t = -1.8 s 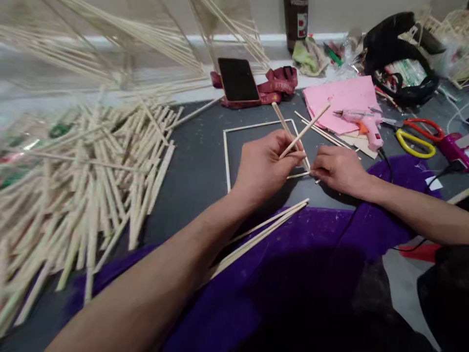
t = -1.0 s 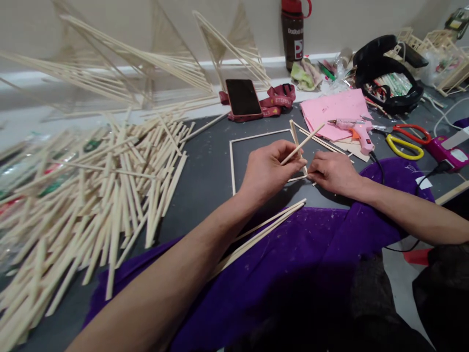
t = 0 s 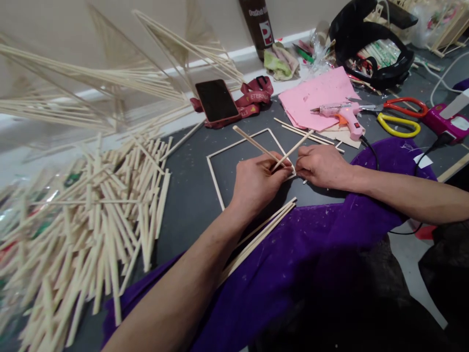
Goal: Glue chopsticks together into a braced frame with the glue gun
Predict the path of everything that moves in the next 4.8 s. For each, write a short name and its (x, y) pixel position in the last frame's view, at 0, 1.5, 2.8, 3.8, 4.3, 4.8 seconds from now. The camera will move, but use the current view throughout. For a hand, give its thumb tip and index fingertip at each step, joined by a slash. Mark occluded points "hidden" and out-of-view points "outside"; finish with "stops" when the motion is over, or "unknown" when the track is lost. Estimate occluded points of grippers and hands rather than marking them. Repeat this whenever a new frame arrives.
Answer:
pink glue gun: (344, 113) (344, 113) (344, 113) (346, 112) (335, 90) (341, 89)
wooden chopstick: (262, 150) (257, 149) (261, 150) (272, 149) stops
left hand: (288, 169)/(291, 170) (289, 169)/(290, 171) (284, 167)/(285, 164) (283, 162)/(285, 166) stops
right hand: (295, 168)/(298, 174) (295, 169)/(298, 177) (298, 169)/(300, 175) (357, 113)/(362, 122) (336, 109)/(346, 107) (349, 79)/(352, 111)

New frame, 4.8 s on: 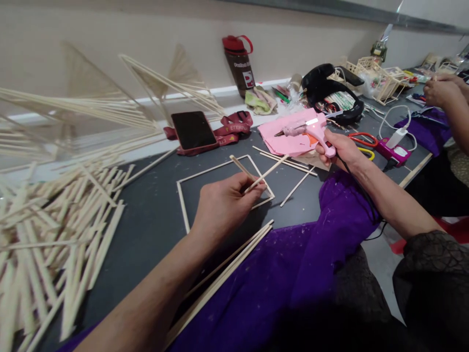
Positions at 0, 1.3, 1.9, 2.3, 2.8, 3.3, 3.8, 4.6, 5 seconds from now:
pink glue gun: (311, 127) (303, 174) (303, 178) (306, 181) (306, 180) stops
wooden chopstick: (248, 175) (255, 169) stops
right hand: (315, 122)/(320, 144) (306, 189)/(314, 192) (307, 195)/(328, 202) (309, 198)/(310, 196) (311, 196)/(319, 197) (312, 192)/(322, 194) (311, 194)/(320, 194) stops

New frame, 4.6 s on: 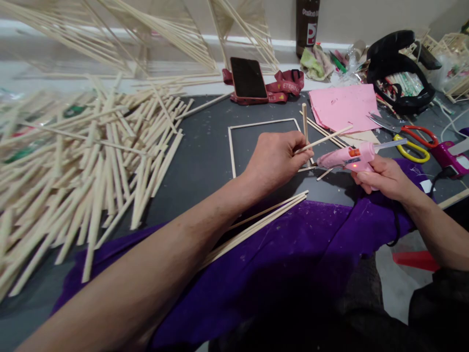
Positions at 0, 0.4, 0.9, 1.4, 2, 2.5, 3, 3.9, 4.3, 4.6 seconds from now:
pink glue gun: (353, 156) (351, 157) (354, 157) (356, 155) (352, 156) (352, 158) (355, 156) (374, 127) (369, 130) (369, 135)
right hand: (354, 175)/(357, 180) (354, 176)/(357, 180) (355, 176)/(358, 181) (355, 174)/(359, 181) (355, 175)/(368, 190) (353, 176)/(359, 183) (356, 175)/(360, 186) (371, 129)/(375, 137) (370, 136)/(374, 138) (335, 163)/(334, 167)

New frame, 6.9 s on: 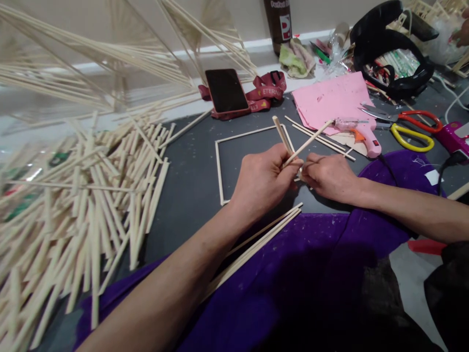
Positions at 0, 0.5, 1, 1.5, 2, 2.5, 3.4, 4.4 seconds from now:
wooden chopstick: (287, 146) (290, 150) (285, 147) (290, 145) (286, 153) stops

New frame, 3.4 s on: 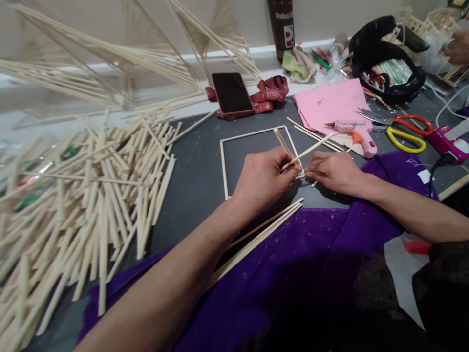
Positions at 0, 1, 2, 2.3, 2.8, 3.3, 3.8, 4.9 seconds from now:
wooden chopstick: (307, 151) (310, 151) (310, 150) (310, 150) (311, 149) (309, 149) (304, 150) (262, 122)
left hand: (295, 167)/(295, 171) (296, 166)/(295, 171) (295, 167)/(296, 171) (296, 167)/(295, 172) (297, 166)/(297, 174) (296, 167)/(296, 173) (296, 166)/(294, 172) (272, 159)/(266, 141)

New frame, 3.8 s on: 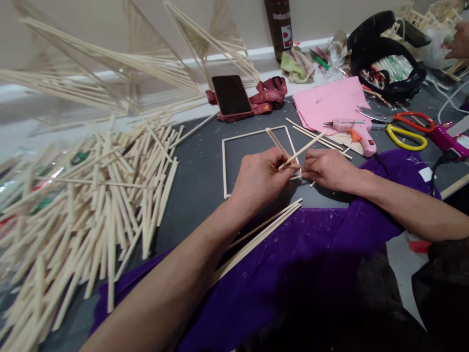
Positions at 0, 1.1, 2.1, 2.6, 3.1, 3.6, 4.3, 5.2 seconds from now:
wooden chopstick: (302, 150) (259, 123) (286, 132) (295, 133) (297, 130) stops
wooden chopstick: (284, 153) (279, 152) (290, 145) (292, 144) (295, 141) stops
left hand: (294, 166)/(293, 172) (269, 160)/(263, 141) (294, 163)/(295, 164) stops

